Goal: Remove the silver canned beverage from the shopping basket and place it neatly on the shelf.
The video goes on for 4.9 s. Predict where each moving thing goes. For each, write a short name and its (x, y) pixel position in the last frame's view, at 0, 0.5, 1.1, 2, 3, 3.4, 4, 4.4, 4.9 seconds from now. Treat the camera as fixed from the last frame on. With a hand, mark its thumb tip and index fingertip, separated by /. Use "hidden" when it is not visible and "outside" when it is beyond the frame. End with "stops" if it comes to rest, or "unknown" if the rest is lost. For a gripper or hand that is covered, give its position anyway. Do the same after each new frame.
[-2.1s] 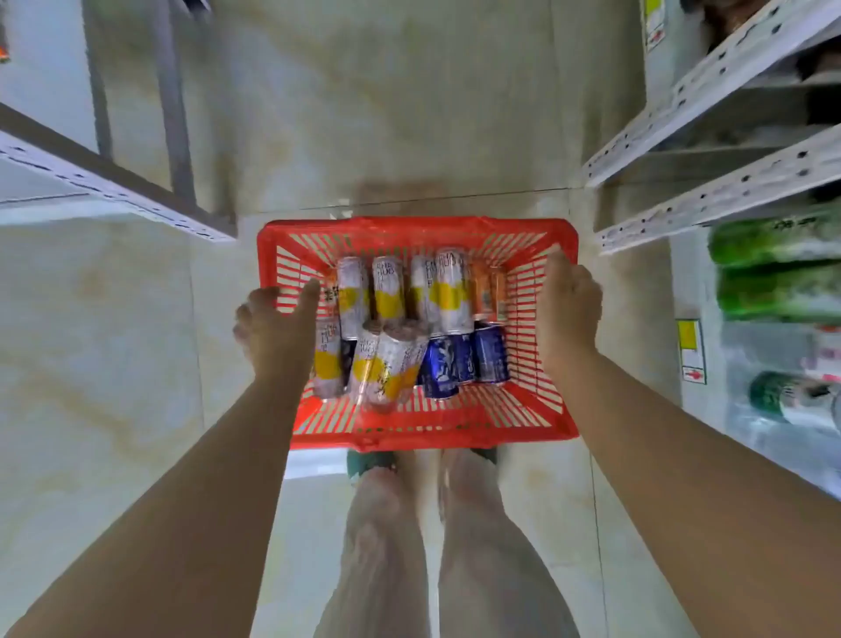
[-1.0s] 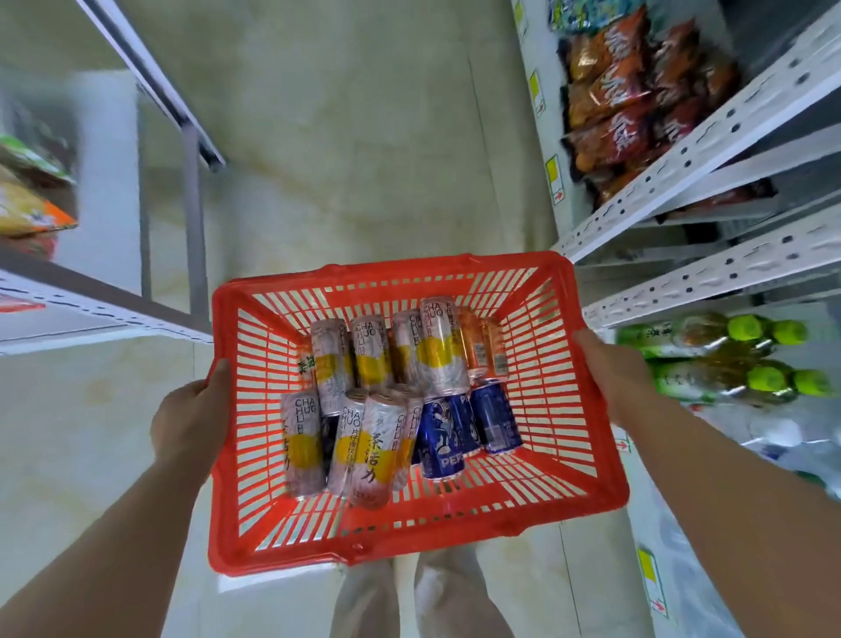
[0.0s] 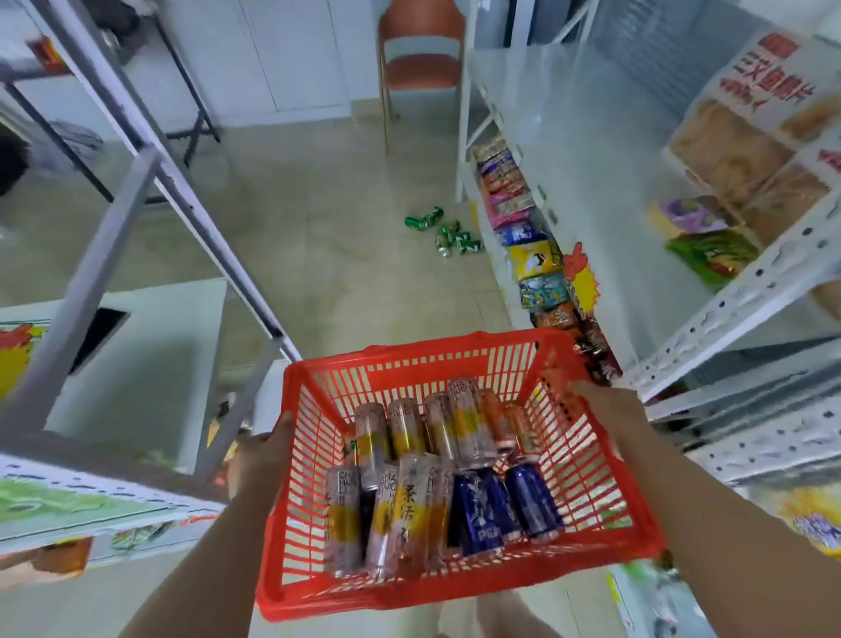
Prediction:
red plastic shopping basket: (447, 471) (424, 310) (387, 201) (350, 121) (361, 90) (374, 102) (408, 170) (415, 218) (430, 258)
silver can with yellow band: (382, 518) (374, 324) (343, 195) (317, 108) (340, 73) (362, 81) (403, 148) (416, 194) (429, 235)
silver can with yellow band: (415, 513) (396, 321) (360, 193) (328, 108) (345, 76) (363, 86) (398, 152) (411, 201) (424, 242)
silver can with yellow band: (343, 520) (347, 348) (323, 221) (305, 133) (330, 89) (359, 94) (405, 156) (420, 200) (432, 237)
silver can with yellow band: (442, 508) (415, 308) (374, 180) (338, 97) (354, 68) (367, 80) (401, 150) (415, 200) (428, 242)
silver can with yellow band: (373, 445) (363, 296) (342, 184) (321, 108) (352, 73) (382, 85) (425, 153) (438, 201) (449, 240)
silver can with yellow band: (470, 422) (435, 270) (400, 170) (363, 103) (383, 83) (399, 104) (425, 180) (431, 229) (444, 269)
left hand: (290, 403)/(297, 449) (297, 275)/(302, 312) (295, 158)/(298, 187) (288, 92)/(289, 112) (330, 53)/(326, 71) (375, 63)/(363, 77) (431, 133)/(420, 142) (449, 184)/(438, 186) (460, 221)/(448, 226)
right hand: (566, 383)/(578, 403) (509, 237)/(519, 254) (460, 153)/(464, 174) (409, 93)/(410, 101) (414, 83)/(413, 92) (414, 112)/(407, 118) (421, 186)/(413, 193) (420, 241)/(411, 243) (436, 281)/(426, 286)

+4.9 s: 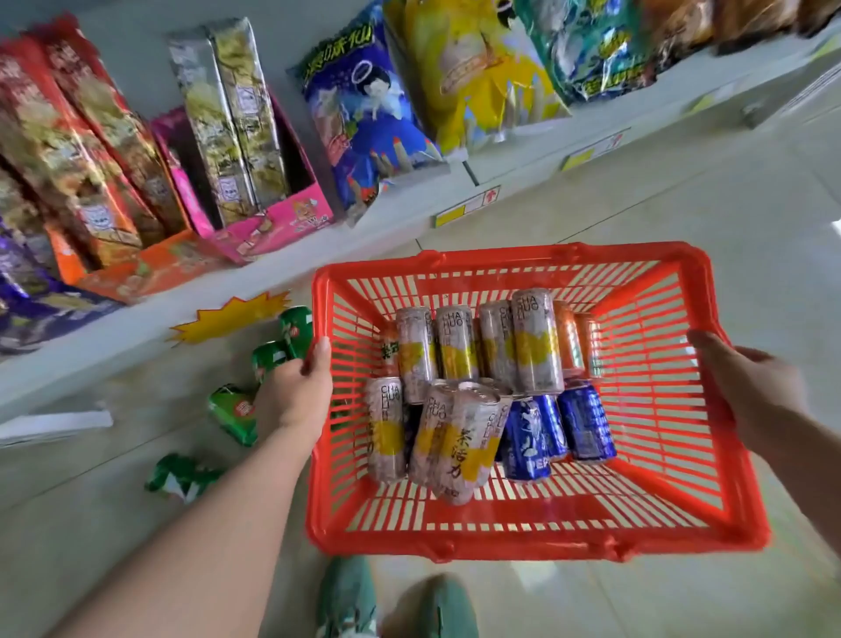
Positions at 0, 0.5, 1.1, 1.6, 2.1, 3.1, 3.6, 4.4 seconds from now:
red plastic shopping basket: (523, 401) (508, 397) stops
silver can with yellow band: (428, 434) (431, 424) (431, 450) (431, 450) (431, 450) (436, 428) (413, 411) hidden
silver can with yellow band: (469, 443) (468, 438) (482, 456) (482, 456) (482, 456) (520, 426) (536, 405) hidden
silver can with yellow band: (497, 421) (489, 420) hidden hidden hidden (476, 426) stops
left hand: (321, 334)/(325, 383) (335, 334)/(321, 371) (300, 119)/(343, 197) unknown
right hand: (687, 332)/(689, 366) (657, 332)/(683, 348) outside/(837, 270) unknown

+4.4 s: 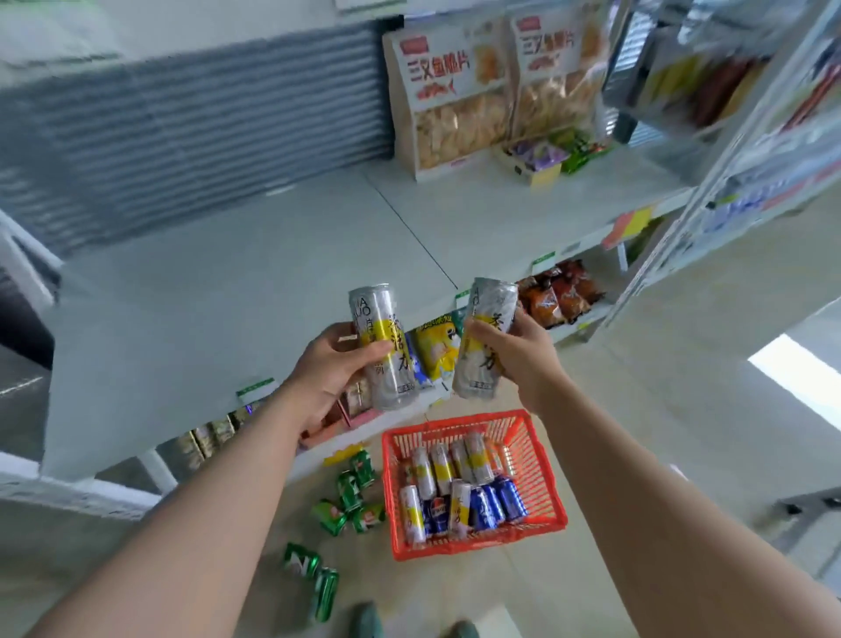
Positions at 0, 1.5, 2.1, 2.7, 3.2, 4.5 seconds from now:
silver can with yellow band: (382, 345) (119, 319) (114, 293) (93, 257) stops
silver can with yellow band: (484, 338) (215, 289) (207, 280) (186, 256) (162, 235) (141, 240)
left hand: (389, 352)/(378, 333) (143, 336)/(128, 297) (154, 303)/(123, 295) (128, 273)/(96, 263) (126, 273)/(96, 262) (109, 271)/(62, 266)
right hand: (465, 325)/(477, 315) (213, 298)/(218, 275) (213, 290)/(215, 265) (195, 286)/(202, 248) (176, 264)/(184, 246) (159, 251)/(184, 240)

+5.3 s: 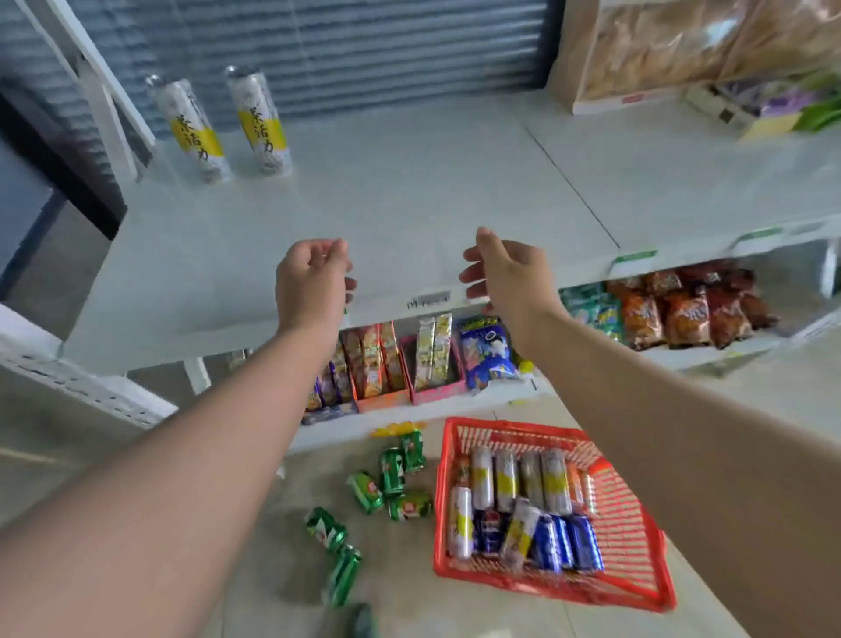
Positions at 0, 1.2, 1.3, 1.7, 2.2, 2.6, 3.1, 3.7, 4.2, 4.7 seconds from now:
silver can with yellow band: (461, 522) (461, 522) (461, 522) (466, 524) (481, 508) (492, 432) (427, 260) (262, 208) (291, 192) (329, 142)
silver can with yellow band: (519, 534) (519, 534) (519, 534) (522, 542) (550, 523) (587, 469) (578, 297) (395, 189) (384, 188) (410, 167)
left hand: (339, 242)/(342, 247) (496, 506)/(486, 511) (487, 512)/(469, 513) (478, 534)/(450, 523) (496, 514)/(472, 502) (517, 445)/(486, 415) (465, 277)/(421, 233) (302, 214)/(237, 196) (307, 224)/(281, 202) (342, 167)/(327, 161)
right hand: (485, 227)/(464, 259) (558, 516)/(550, 545) (539, 521)/(546, 545) (515, 527)/(534, 538) (546, 514)/(557, 516) (580, 454)/(591, 445) (566, 269)/(579, 258) (382, 182)/(392, 160) (375, 188)/(382, 162) (400, 168)/(408, 144)

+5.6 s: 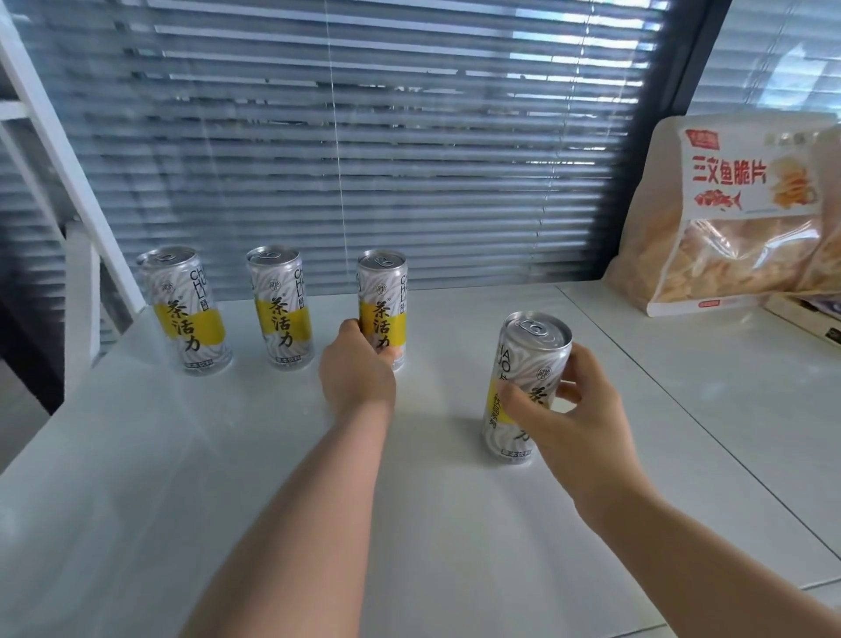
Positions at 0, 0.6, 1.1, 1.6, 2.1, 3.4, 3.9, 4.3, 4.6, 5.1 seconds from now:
silver can with yellow band: (384, 310) (372, 304) stops
silver can with yellow band: (524, 388) (515, 355) (496, 329) (476, 304) (451, 296) stops
left hand: (388, 343)/(370, 336) (357, 345)/(353, 343) (406, 320)/(350, 311) (397, 324)/(357, 316) (397, 327)/(359, 315) (424, 372)/(390, 378) outside outside outside outside
right hand: (501, 387)/(527, 351) (484, 385)/(511, 348) (467, 359)/(495, 322) (454, 345)/(481, 310) (433, 334)/(453, 321) (553, 381)/(555, 418) outside outside outside outside

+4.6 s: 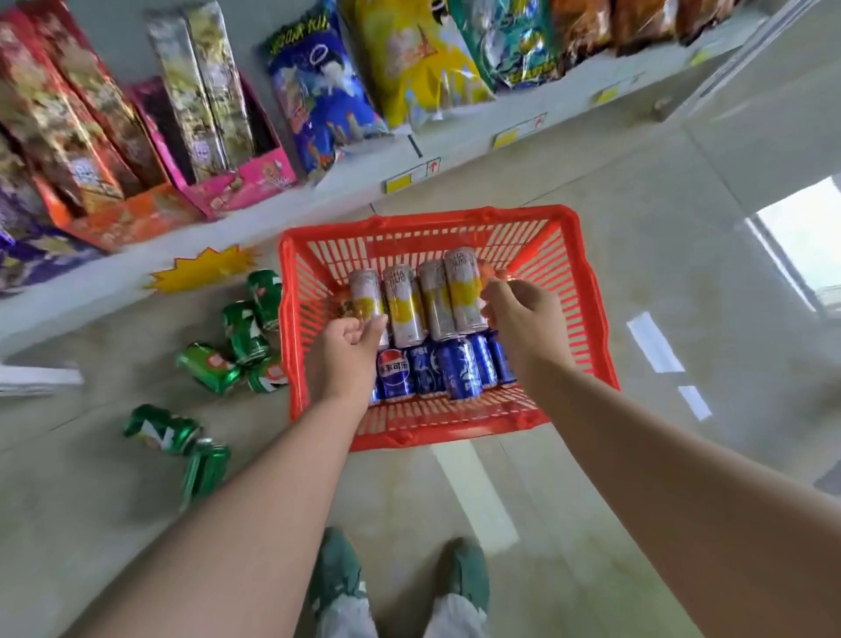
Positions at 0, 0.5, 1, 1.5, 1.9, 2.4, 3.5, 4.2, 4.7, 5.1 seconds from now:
silver can with yellow band: (369, 305) (367, 306) (374, 307) (339, 194) hidden hidden hidden hidden hidden hidden
silver can with yellow band: (465, 289) (473, 284) (478, 297) (491, 216) outside hidden hidden hidden hidden hidden
left hand: (380, 309)/(357, 315) (402, 289)/(361, 305) (393, 301)/(373, 306) (358, 152)/(312, 147) unknown
right hand: (489, 278)/(485, 308) (452, 281)/(483, 275) (456, 303)/(470, 303) (455, 182)/(481, 175) unknown

